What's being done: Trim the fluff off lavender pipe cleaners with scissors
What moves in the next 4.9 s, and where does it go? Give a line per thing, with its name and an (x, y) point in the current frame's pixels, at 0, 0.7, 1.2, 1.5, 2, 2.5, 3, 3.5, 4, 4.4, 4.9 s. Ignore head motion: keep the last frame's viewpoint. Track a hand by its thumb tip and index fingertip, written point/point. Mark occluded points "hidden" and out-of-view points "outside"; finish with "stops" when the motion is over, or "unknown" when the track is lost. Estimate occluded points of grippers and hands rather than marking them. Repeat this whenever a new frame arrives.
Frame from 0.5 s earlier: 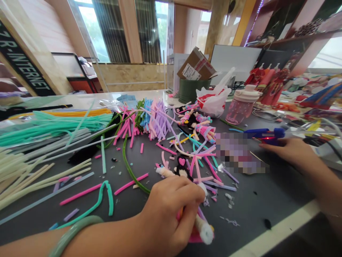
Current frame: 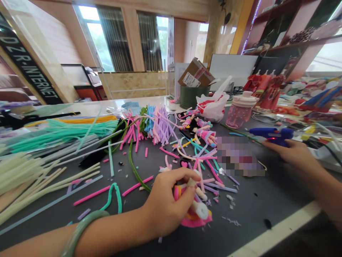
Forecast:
pipe cleaner doll in pink dress: (191, 203) (189, 196) (181, 169) (177, 171) (176, 176) stops
blue hot glue gun: (273, 134) (254, 155) (261, 152) (256, 147) (246, 159) (241, 160) (238, 160) (237, 160) (238, 159) (239, 159) (242, 161)
left hand: (195, 187)/(201, 186) (199, 179)/(194, 177) (186, 156)/(182, 155) (183, 157)/(176, 155) (182, 161)/(175, 160) (181, 161)/(174, 161) (182, 162)/(176, 161) (178, 162)/(176, 160) (178, 163)/(175, 161) stops
right hand: (263, 139)/(266, 145) (241, 164)/(241, 170) (237, 166)/(234, 163) (229, 163)/(227, 157) (223, 175)/(219, 169) (219, 172)/(223, 177) (219, 172)/(225, 177) stops

